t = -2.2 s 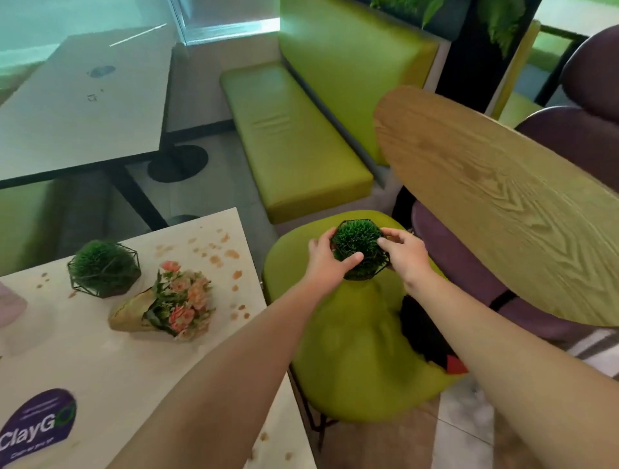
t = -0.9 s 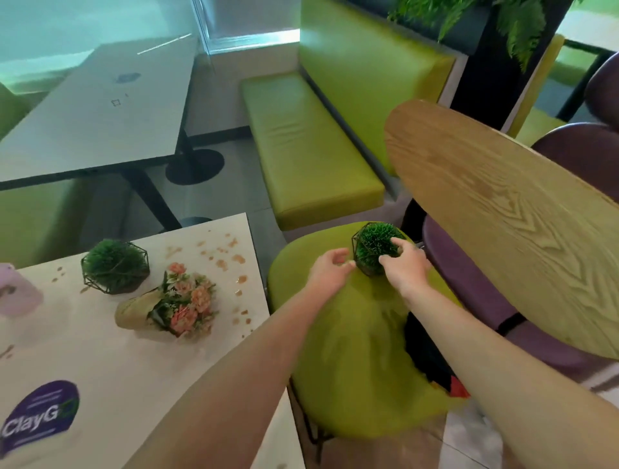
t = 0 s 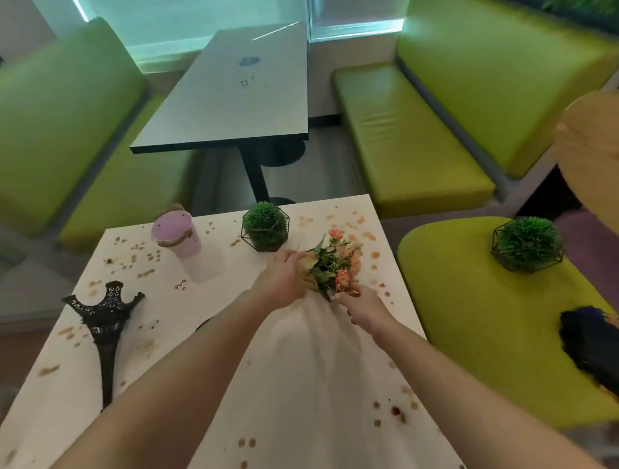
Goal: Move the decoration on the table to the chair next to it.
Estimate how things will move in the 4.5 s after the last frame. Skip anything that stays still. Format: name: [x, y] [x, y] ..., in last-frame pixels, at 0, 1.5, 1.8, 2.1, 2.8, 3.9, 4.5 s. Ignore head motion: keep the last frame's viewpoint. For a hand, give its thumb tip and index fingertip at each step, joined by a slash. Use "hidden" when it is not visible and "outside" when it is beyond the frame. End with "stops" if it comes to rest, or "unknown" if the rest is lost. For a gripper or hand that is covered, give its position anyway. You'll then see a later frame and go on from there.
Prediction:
pink flower bouquet in brown wrap: [332, 264] [206, 206] [154, 180] [144, 182] [174, 207] [194, 218] [282, 228]
small pink bucket pot: [177, 234] [177, 234] [177, 234] [177, 234] [186, 245] [197, 265] [288, 290]
left hand: [306, 292]/[303, 251] [216, 248]/[209, 235] [154, 218]/[141, 207] [145, 222]/[138, 210] [170, 236]/[157, 220] [162, 228]/[178, 242] [262, 260]/[278, 270]
right hand: [336, 294]/[342, 288] [230, 234]/[224, 235] [172, 214]/[171, 209] [150, 201]/[158, 199] [182, 221]/[191, 218] [197, 237]/[193, 243] [306, 265]/[294, 263]

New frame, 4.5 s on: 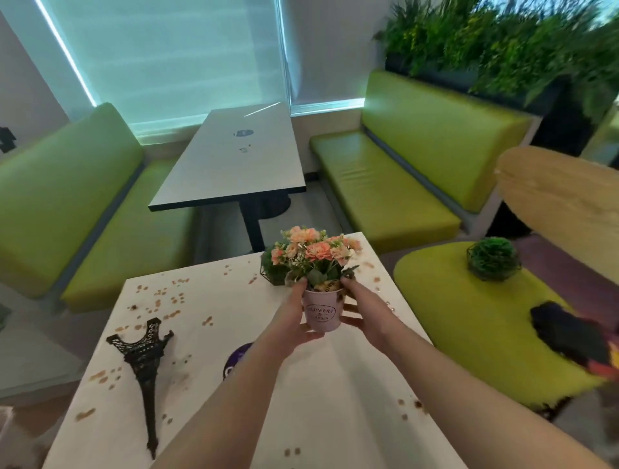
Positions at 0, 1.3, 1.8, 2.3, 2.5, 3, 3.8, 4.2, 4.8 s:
green grass ball in wire frame: [274, 266] [274, 266] [274, 266] [274, 266] [274, 266] [274, 266] [274, 266] [285, 262] [296, 278]
pink flower bouquet in brown wrap: [316, 255] [471, 236] [453, 236] stops
small pink bucket pot: [322, 308] [460, 268] [455, 268] stops
left hand: [307, 279]/[315, 290] [490, 262]/[462, 246] [472, 257]/[443, 245] [469, 257]/[442, 249] [458, 262]/[440, 260] [383, 278]/[375, 276] [280, 269]/[267, 269] [280, 254]/[261, 261] [291, 266]/[275, 283]
right hand: [343, 279]/[332, 281] [481, 256]/[484, 249] [467, 254]/[464, 245] [470, 259]/[468, 256] [469, 266]/[469, 264] [413, 271]/[405, 271] [311, 265]/[312, 260] [299, 258]/[306, 248] [306, 263]/[310, 264]

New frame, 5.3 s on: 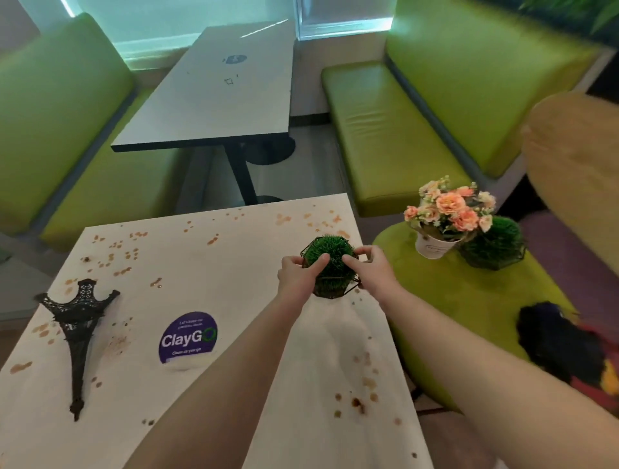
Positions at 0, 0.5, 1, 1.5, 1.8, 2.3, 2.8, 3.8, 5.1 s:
green grass ball in wire frame: [330, 266] [459, 288] [499, 292] [499, 289] stops
black Eiffel Tower model: [78, 323] [78, 323] [78, 323] [78, 323] [78, 323] [78, 323] [78, 323] [78, 323] [69, 296]
left hand: [328, 252]/[304, 261] [458, 273]/[422, 277] [500, 296]/[463, 282] [509, 294]/[470, 274] [504, 281]/[471, 272] [402, 299]/[389, 296] [185, 397]/[189, 379] [13, 450]/[26, 439] [39, 303]/[45, 289]
right hand: [343, 254]/[353, 252] [488, 279]/[495, 277] [530, 289]/[534, 281] [529, 288]/[531, 277] [536, 287]/[537, 274] [442, 312]/[441, 288] [237, 399]/[245, 364] [70, 426]/[85, 408] outside

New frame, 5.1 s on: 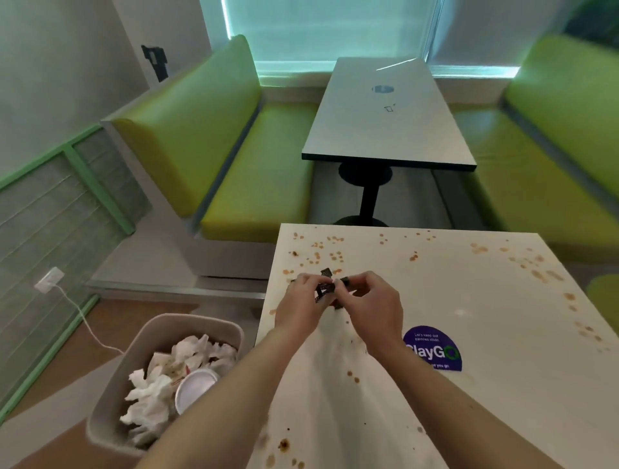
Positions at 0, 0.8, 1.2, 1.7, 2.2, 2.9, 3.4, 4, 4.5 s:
black Eiffel Tower model: [330, 288] [355, 323] [514, 390] outside outside outside outside outside outside
left hand: [335, 291]/[331, 278] [354, 284]/[357, 285] [545, 376]/[536, 362] outside outside outside outside outside outside
right hand: [336, 280]/[343, 284] [358, 331]/[361, 307] [542, 412]/[540, 382] outside outside outside outside outside outside

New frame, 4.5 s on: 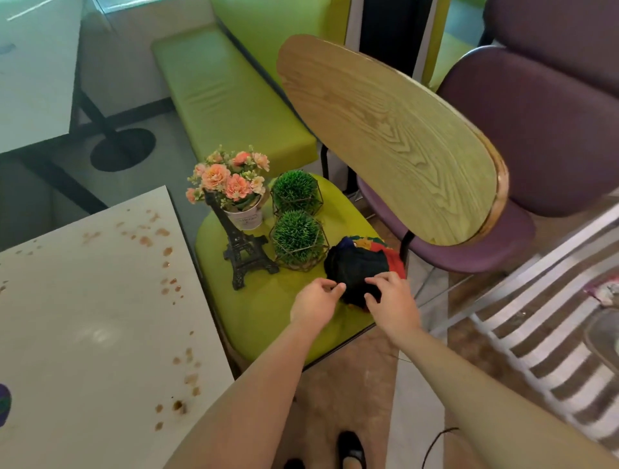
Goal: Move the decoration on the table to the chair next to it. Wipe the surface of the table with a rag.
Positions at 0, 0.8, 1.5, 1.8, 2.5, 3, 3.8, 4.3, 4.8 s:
black, red and yellow rag: [364, 270] [364, 272] [286, 366] [237, 461] outside outside [258, 429] [253, 461] outside
left hand: [343, 281]/[334, 284] [355, 277]/[351, 280] [266, 351]/[251, 345] [210, 452]/[198, 434] outside outside outside outside outside
right hand: [367, 292]/[367, 278] [376, 287]/[380, 262] [281, 341]/[287, 337] [231, 419]/[237, 429] outside outside [240, 454]/[236, 427] outside/[227, 463] outside

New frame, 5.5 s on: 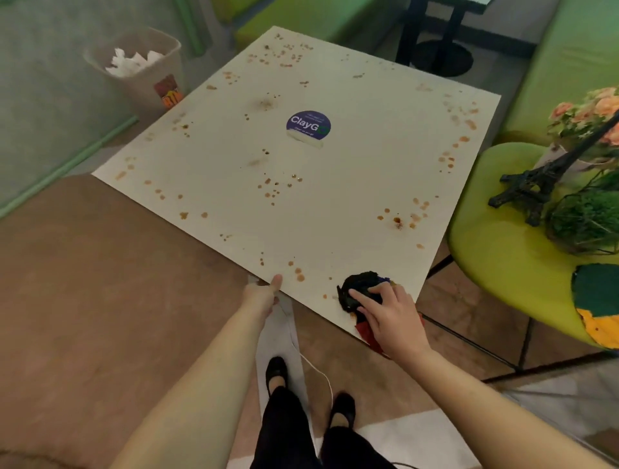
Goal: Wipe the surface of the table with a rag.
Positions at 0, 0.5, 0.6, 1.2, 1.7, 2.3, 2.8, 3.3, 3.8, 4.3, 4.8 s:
black, red and yellow rag: [372, 307] [382, 295] [380, 288] [355, 289] [346, 303] [327, 261] [330, 269] [321, 280] [311, 278] [316, 288] [320, 281]
left hand: [280, 275]/[274, 283] [278, 274]/[274, 282] [278, 275]/[275, 282] [278, 275]/[274, 282] [279, 276]/[270, 284] [279, 275]/[276, 280] [280, 275]/[273, 278] [265, 270]/[273, 280] [249, 263]/[241, 269] stops
right hand: [366, 307]/[360, 288] [368, 289]/[365, 272] [363, 276]/[364, 262] [331, 282]/[331, 268] [322, 299]/[320, 283] [306, 250]/[299, 236] [313, 260]/[304, 249] [301, 274]/[290, 263] [291, 279]/[281, 264] [299, 296]/[285, 278] [303, 286]/[289, 272]

